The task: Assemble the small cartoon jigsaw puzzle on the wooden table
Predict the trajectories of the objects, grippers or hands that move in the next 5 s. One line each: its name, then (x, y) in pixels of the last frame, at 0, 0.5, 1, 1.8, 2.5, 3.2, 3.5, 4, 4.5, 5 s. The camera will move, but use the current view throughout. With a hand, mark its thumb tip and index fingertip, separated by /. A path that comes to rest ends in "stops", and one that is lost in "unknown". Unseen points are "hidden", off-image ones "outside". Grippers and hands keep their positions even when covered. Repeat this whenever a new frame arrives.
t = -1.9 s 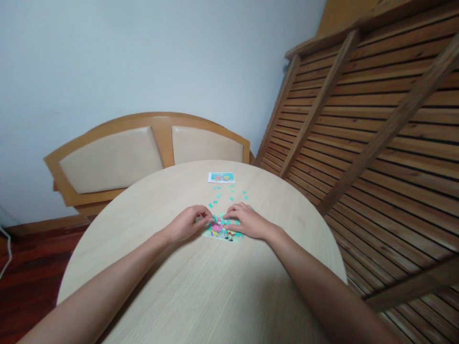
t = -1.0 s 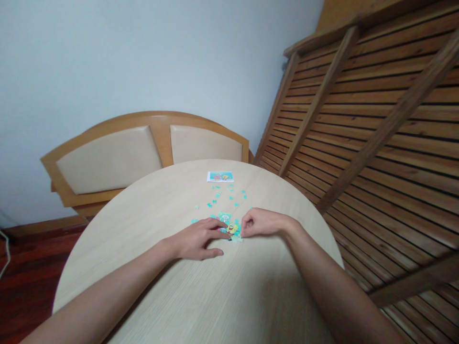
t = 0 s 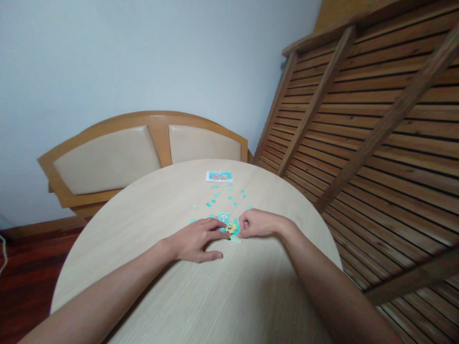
partly assembled cartoon jigsaw puzzle: (220, 229) (221, 230) (222, 230) (230, 235) (231, 236) (230, 236) (232, 237) stops
small turquoise puzzle piece: (239, 229) (248, 211) (252, 208) (251, 211) (240, 213) (238, 217) (238, 214) (243, 212) stops
left hand: (221, 259)/(232, 238) (222, 260)/(233, 239) (223, 263)/(235, 240) (227, 273)/(238, 249) (228, 275)/(240, 249) (227, 274)/(240, 249) (229, 278)/(242, 251) (229, 279)/(242, 253) (211, 223)/(213, 219) (200, 210)/(201, 205)
right hand: (241, 238)/(245, 235) (249, 214)/(248, 215) (252, 208)/(250, 206) (252, 214)/(251, 211) (241, 213)/(239, 212) (240, 215)/(240, 216) (241, 214)/(236, 213) (245, 212)/(241, 212) (248, 212)/(243, 212) (245, 210)/(241, 209)

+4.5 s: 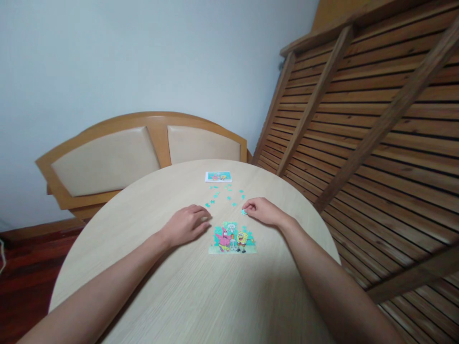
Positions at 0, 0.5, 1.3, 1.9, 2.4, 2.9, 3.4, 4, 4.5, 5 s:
small turquoise puzzle piece: (244, 211) (243, 213) hidden hidden hidden hidden hidden (244, 212) (246, 214) (240, 220)
small turquoise puzzle piece: hidden hidden hidden (218, 215) (230, 216) (237, 221) (237, 223) hidden hidden hidden
left hand: (210, 224)/(212, 219) (199, 211)/(200, 206) (205, 218)/(209, 208) (217, 239)/(219, 219) (218, 247)/(227, 234) stops
right hand: (247, 212)/(243, 212) (245, 210)/(240, 209) (221, 201)/(219, 201) (221, 217)/(221, 212) (229, 214)/(230, 213) (236, 222)/(238, 221) (238, 223)/(238, 223) (247, 213)/(245, 209) (248, 218)/(245, 214) (242, 221)/(239, 222)

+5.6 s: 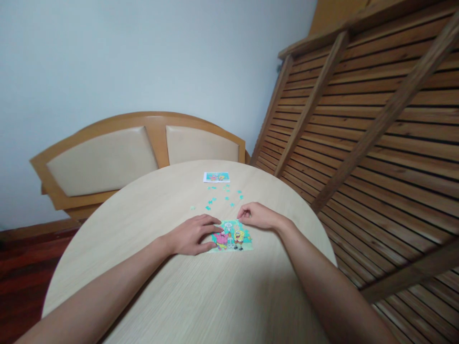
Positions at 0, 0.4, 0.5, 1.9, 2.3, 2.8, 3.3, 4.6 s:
left hand: (215, 246)/(224, 233) (215, 246)/(224, 233) (215, 246)/(224, 233) (216, 247)/(225, 233) (216, 246)/(224, 233) (214, 248)/(224, 232) (195, 221)/(200, 209) (194, 220)/(194, 221)
right hand: (241, 222)/(238, 221) (241, 221)/(240, 221) (241, 222)/(240, 221) (236, 207)/(236, 198) (225, 201)/(227, 191) (207, 195)/(208, 187) (218, 204)/(214, 200) (229, 229)/(227, 219)

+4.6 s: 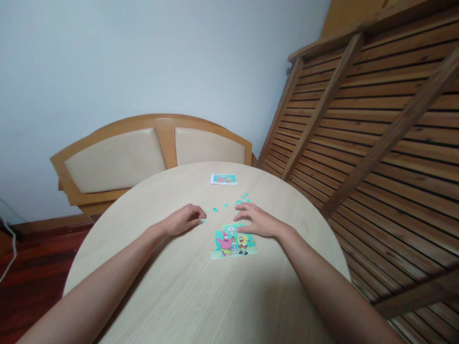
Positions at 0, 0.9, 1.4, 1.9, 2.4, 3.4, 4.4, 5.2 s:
small turquoise puzzle piece: (204, 221) (208, 223) (224, 224) (241, 217) (248, 221) (246, 225) stops
left hand: (202, 221)/(203, 222) (206, 222)/(207, 223) (222, 222)/(223, 223) (229, 244)/(235, 237) (228, 254)/(237, 245) stops
right hand: (237, 231)/(235, 222) (243, 221)/(240, 220) (227, 225)/(223, 220) (243, 221)/(236, 217) (246, 220)/(246, 220) (245, 223)/(245, 224) (248, 225)/(247, 225) (250, 211)/(244, 206)

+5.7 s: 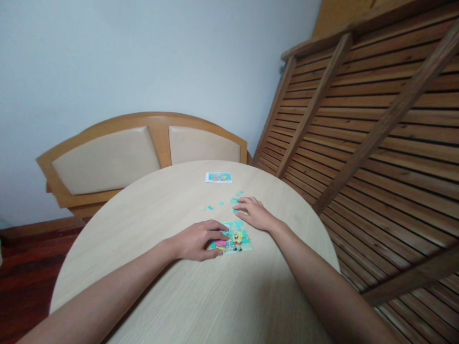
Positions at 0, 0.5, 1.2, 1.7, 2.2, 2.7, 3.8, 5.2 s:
small turquoise puzzle piece: (221, 204) (221, 204) (233, 210) (235, 212) (242, 214) (244, 217) (250, 210) (245, 213)
left hand: (221, 255)/(231, 242) (221, 255)/(230, 242) (221, 255)/(229, 242) (221, 254)/(230, 242) (219, 252)/(228, 240) (218, 252)/(228, 239) (218, 251)/(227, 239) (219, 245)/(227, 236)
right hand: (237, 214)/(233, 210) (231, 209)/(225, 202) (236, 213)/(229, 212) (241, 209)/(234, 208) (243, 215)/(239, 214) (247, 220)/(243, 217) (254, 207)/(253, 209) (247, 214)/(247, 213)

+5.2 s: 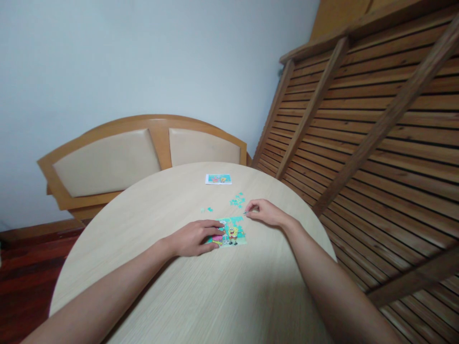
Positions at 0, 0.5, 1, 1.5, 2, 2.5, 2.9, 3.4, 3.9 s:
small turquoise puzzle piece: (245, 214) (220, 219) (213, 227) (206, 233) stops
left hand: (218, 247)/(227, 237) (216, 222)/(217, 224) (216, 229)/(215, 227) (206, 233)/(203, 235) (206, 239)/(204, 240) (206, 237)/(204, 240) (206, 236)/(204, 238) (209, 220)/(215, 213) (205, 218)/(209, 213)
right hand: (246, 215)/(246, 214) (224, 223)/(219, 220) (216, 226)/(214, 215) (217, 247)/(213, 233) stops

